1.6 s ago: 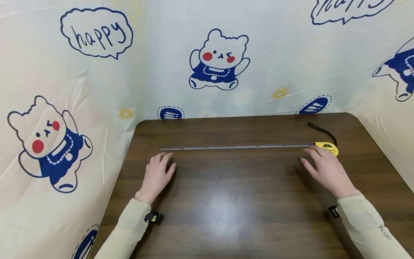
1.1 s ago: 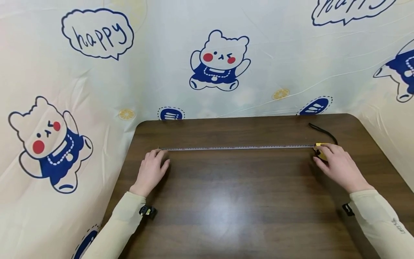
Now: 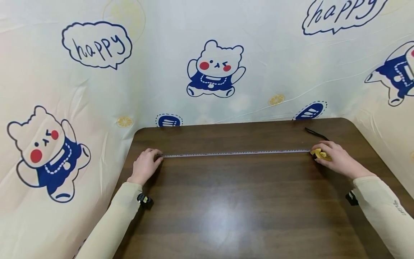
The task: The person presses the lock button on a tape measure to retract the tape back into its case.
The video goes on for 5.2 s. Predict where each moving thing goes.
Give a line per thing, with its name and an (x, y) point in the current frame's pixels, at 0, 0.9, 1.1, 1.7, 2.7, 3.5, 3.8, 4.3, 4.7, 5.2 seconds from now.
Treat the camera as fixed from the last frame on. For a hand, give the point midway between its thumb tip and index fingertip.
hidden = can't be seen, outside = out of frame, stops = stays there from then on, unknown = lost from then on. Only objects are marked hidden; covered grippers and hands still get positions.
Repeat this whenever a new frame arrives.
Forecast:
right hand: (309, 156) (309, 155) (308, 155) (309, 158) (313, 160) (317, 162) (317, 162) (319, 163) (318, 161) (320, 156)

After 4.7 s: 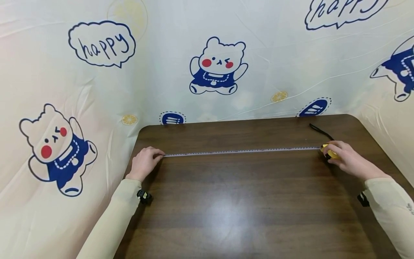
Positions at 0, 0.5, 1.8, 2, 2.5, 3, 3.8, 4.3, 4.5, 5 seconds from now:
yellow tape measure: (331, 153) (331, 153) (326, 154) (325, 154) (324, 155) (324, 156) (320, 155) (318, 156) (317, 156) (314, 156)
left hand: (156, 156) (157, 158) (160, 157) (161, 157) (161, 158) (161, 159) (163, 159) (165, 158) stops
right hand: (322, 158) (323, 153) (318, 155) (317, 155) (316, 155) (315, 157) (311, 156) (309, 156) (308, 156) (305, 157)

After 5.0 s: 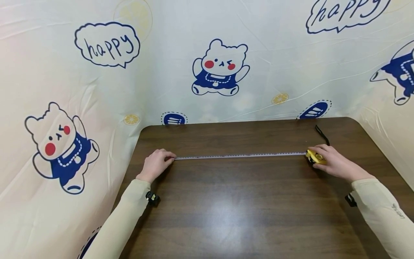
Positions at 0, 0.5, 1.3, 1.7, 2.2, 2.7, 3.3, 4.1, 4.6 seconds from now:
yellow tape measure: (315, 158) (312, 157) (311, 157) (308, 158) (305, 158) (302, 158) (300, 158) (299, 159) (297, 159)
left hand: (169, 158) (171, 159) (172, 159) (173, 158) (175, 158) (178, 157) (179, 158) stops
right hand: (306, 158) (302, 158) (301, 158) (299, 158) (296, 158) (292, 159) (291, 159) (290, 159) (287, 160)

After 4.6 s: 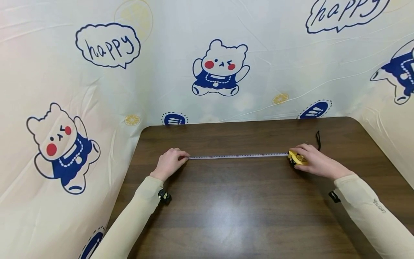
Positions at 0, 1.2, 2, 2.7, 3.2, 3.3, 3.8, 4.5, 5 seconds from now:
yellow tape measure: (297, 159) (293, 159) (291, 159) (286, 160) (283, 160) (283, 160) (279, 160) (275, 161) (273, 161)
left hand: (182, 159) (184, 159) (184, 160) (189, 159) (192, 159) (193, 159) (196, 160) (199, 160) (201, 159)
right hand: (287, 160) (283, 160) (283, 160) (277, 160) (275, 160) (274, 160) (271, 160) (266, 161) (264, 160)

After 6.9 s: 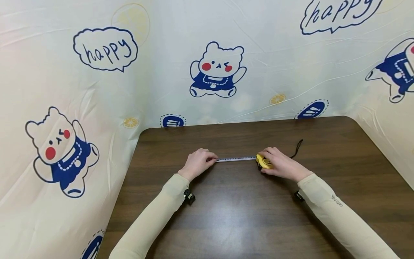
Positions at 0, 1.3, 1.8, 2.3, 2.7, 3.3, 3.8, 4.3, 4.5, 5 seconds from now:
yellow tape measure: (263, 162) (256, 164) (252, 164) (248, 164) (244, 166) (243, 167) (247, 167) (254, 163) (258, 159) (261, 156)
left hand: (211, 160) (218, 161) (221, 161) (225, 161) (228, 161) (231, 161) (227, 163) (220, 164) (216, 164) (211, 165)
right hand: (254, 162) (246, 164) (243, 164) (239, 165) (236, 166) (234, 168) (238, 168) (244, 163) (248, 160) (251, 157)

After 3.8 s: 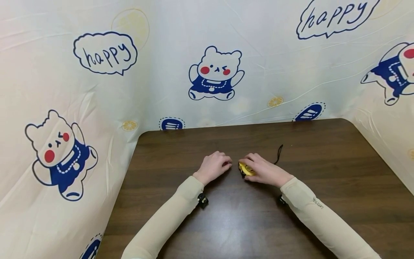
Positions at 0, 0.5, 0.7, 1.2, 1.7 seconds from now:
yellow tape measure: (246, 169) (252, 165) (257, 161) (259, 158) (259, 158)
left hand: (226, 165) (219, 166) (215, 167) (210, 167) (208, 168)
right hand: (236, 170) (243, 165) (247, 162) (249, 159) (249, 158)

